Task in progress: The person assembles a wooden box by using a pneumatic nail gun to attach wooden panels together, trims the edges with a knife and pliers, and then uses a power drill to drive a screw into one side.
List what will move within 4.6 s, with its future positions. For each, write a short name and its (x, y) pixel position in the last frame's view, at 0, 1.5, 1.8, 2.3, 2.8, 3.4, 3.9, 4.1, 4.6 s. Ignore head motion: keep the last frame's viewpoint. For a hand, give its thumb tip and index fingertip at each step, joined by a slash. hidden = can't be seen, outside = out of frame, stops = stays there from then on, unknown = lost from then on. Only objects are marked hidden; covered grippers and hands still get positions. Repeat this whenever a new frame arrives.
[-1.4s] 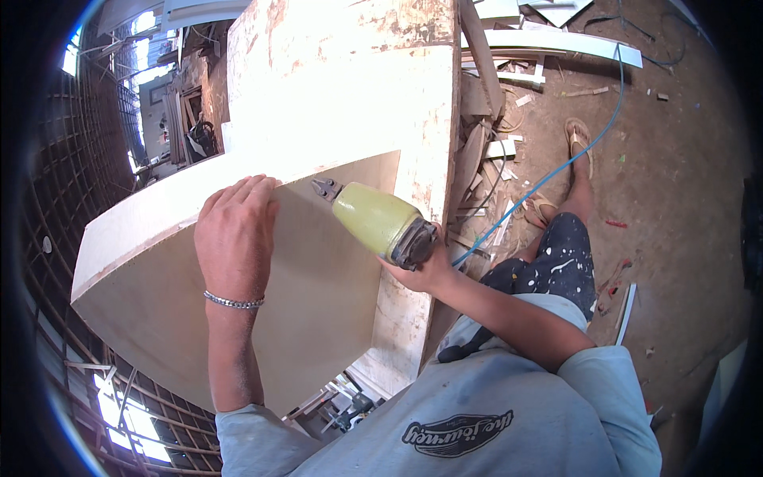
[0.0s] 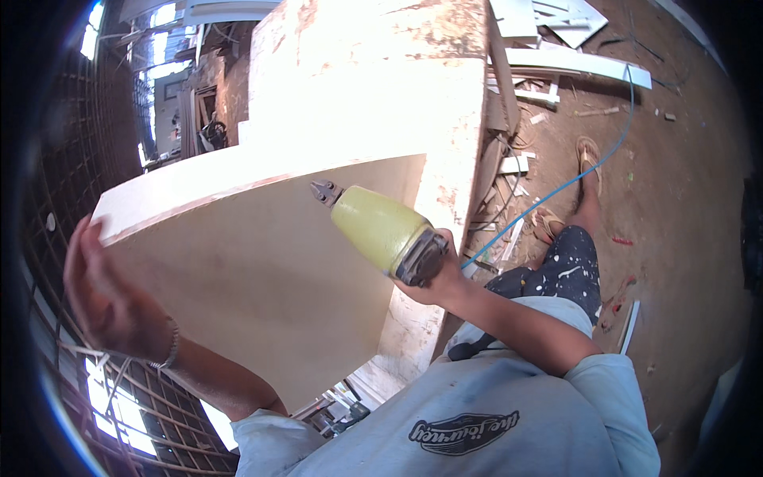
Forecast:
green pneumatic nail gun: (386, 231) (395, 218) (337, 64) (401, 12) (406, 7) stops
plywood panel assembly: (262, 268) (259, 267) (279, 260) (258, 253) (270, 282) (285, 283) (288, 270) (262, 297) (268, 302)
left hand: (109, 229)/(96, 212) (93, 236)/(88, 235) (99, 211)/(88, 215) (90, 271)/(101, 268) (101, 361)/(131, 330) (105, 328)/(126, 325) (93, 280)/(113, 274) (91, 279)/(110, 275) (90, 274)/(105, 270)
right hand: (382, 268)/(381, 237) (389, 256)/(389, 221) (350, 98)/(363, 69) (425, 29)/(386, 16) (188, 163)/(225, 182) (203, 170)/(237, 179) (198, 145)/(223, 162) (230, 138)/(242, 136) (302, 189)/(278, 160)

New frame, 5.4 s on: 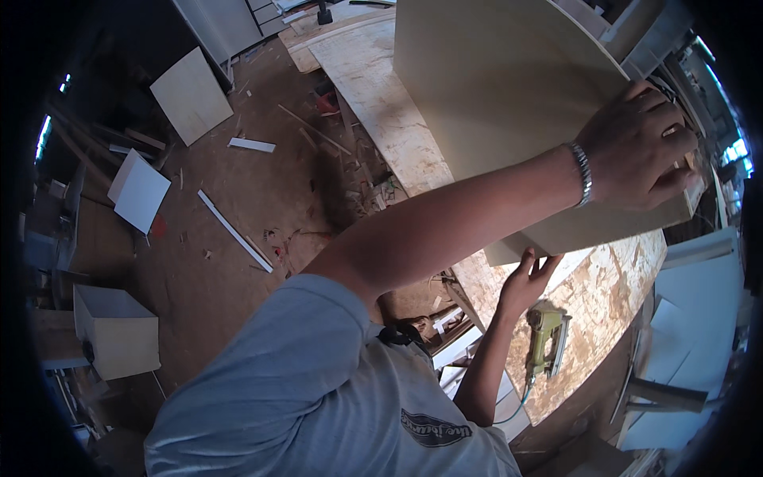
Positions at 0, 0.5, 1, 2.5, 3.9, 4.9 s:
plywood panel assembly: (525, 119) (520, 122) (520, 122) (520, 122) (513, 142) (534, 90)
left hand: (688, 180)/(680, 148) (277, 266)/(277, 262) (245, 235)/(248, 237) (441, 263)/(446, 260) (650, 137)/(635, 83) (256, 325)/(262, 327)
right hand: (531, 251)/(565, 245) (479, 274)/(484, 275) (337, 256)/(341, 265) (366, 358)/(364, 357) (467, 301)/(463, 308) (365, 276)/(377, 279)

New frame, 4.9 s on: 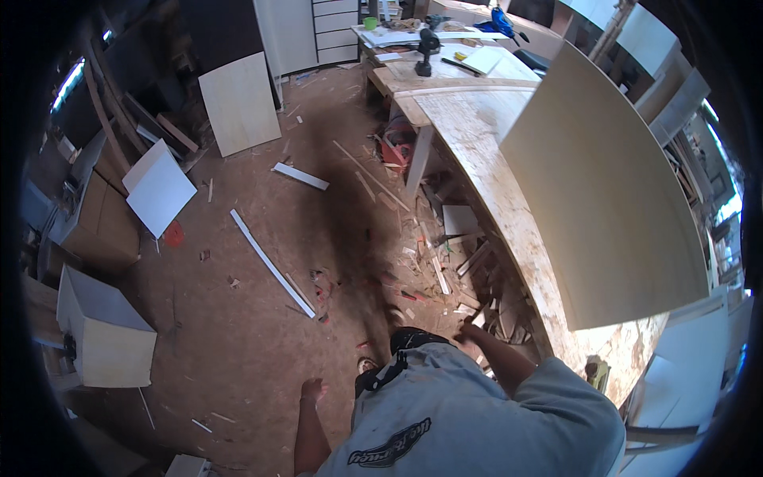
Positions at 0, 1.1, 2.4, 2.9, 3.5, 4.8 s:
left hand: (312, 380)/(317, 382) (274, 215)/(266, 219) outside outside outside unknown
right hand: (441, 338)/(449, 340) (335, 366)/(329, 368) outside outside unknown

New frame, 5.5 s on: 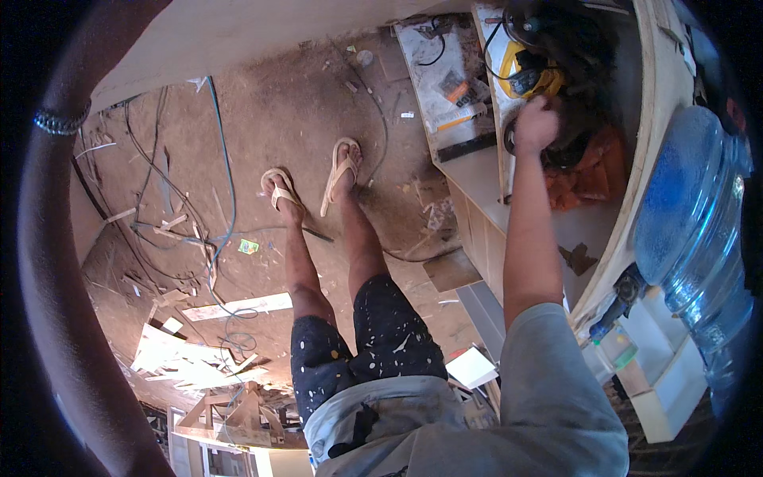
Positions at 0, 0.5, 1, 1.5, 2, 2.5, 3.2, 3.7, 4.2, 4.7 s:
green-handled pliers: hidden hidden hidden hidden (406, 382) (404, 469) (357, 442) (323, 468) outside outside
wooden cabinet door: outside outside outside outside (470, 120) outside hidden hidden hidden hidden
right hand: (539, 93)/(539, 94) (589, 33)/(587, 37) (596, 39)/(593, 43) (573, 122)/(562, 111) (433, 380)/(420, 369) (411, 467)/(411, 461) (357, 443)/(356, 442) (323, 469)/(326, 465) outside outside/(281, 476)

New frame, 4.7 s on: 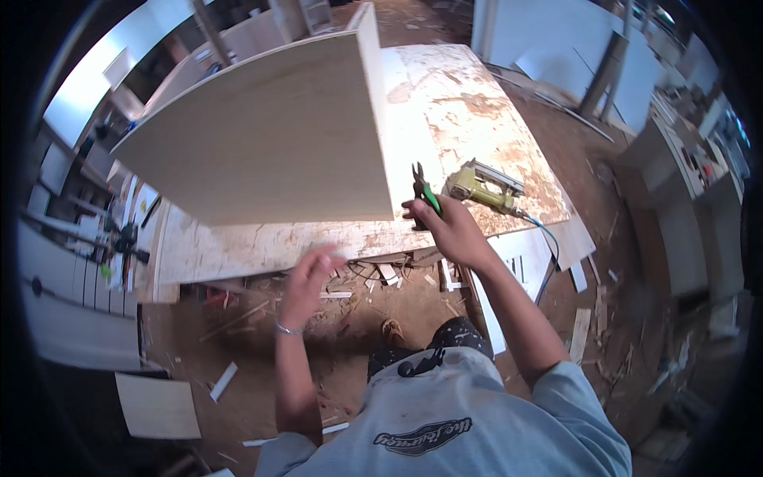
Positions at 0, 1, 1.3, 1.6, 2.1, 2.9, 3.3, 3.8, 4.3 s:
plywood panel assembly: (280, 137) (297, 141) (294, 135) (295, 138) (297, 136) (297, 129) (298, 126) (298, 117) (301, 106)
green-handled pliers: (423, 194) (397, 152) (398, 140) (399, 143) (398, 145) (397, 144) (401, 139) (400, 144) (400, 156)
left hand: (327, 257)/(335, 250) (287, 14)/(287, 26) (282, 15)/(282, 25) (283, 18)/(284, 27) (282, 17)/(281, 25) (281, 16)/(280, 26) (277, 16)/(278, 26) (265, 18)/(270, 26) (261, 21)/(268, 30)
right hand: (418, 203)/(416, 213) (396, 159)/(412, 174) (399, 148)/(422, 166) (403, 150)/(428, 167) (399, 151)/(421, 170) (399, 151)/(411, 171) (408, 146)/(427, 160) (404, 147)/(422, 164) (401, 157)/(409, 166)

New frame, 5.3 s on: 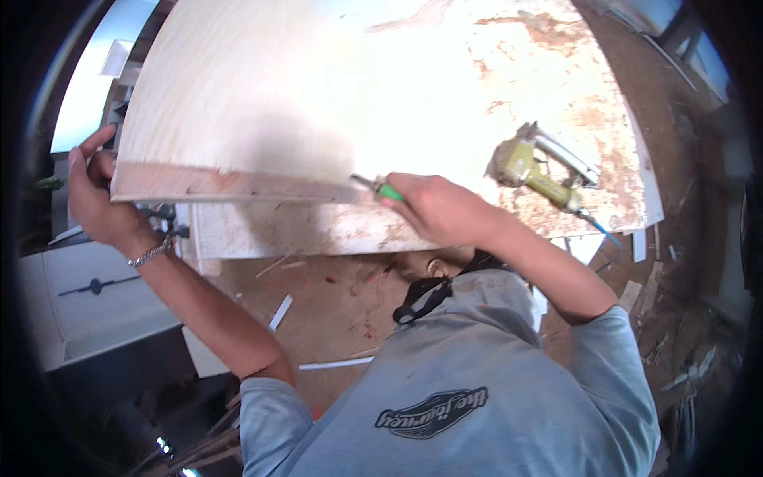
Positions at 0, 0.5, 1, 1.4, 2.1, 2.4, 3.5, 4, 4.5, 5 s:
plywood panel assembly: (238, 125) (294, 167) (369, 223) hidden hidden hidden hidden hidden hidden hidden
green-handled pliers: (381, 188) (516, 255) (471, 421) (497, 463) outside outside (647, 472) outside hidden hidden
wooden cabinet door: hidden hidden outside outside outside outside (637, 462) (651, 449) stops
right hand: (390, 203)/(397, 199) (516, 273)/(532, 267) (472, 418)/(472, 418) (501, 463)/(495, 460) outside outside (648, 473)/(647, 472) outside outside outside

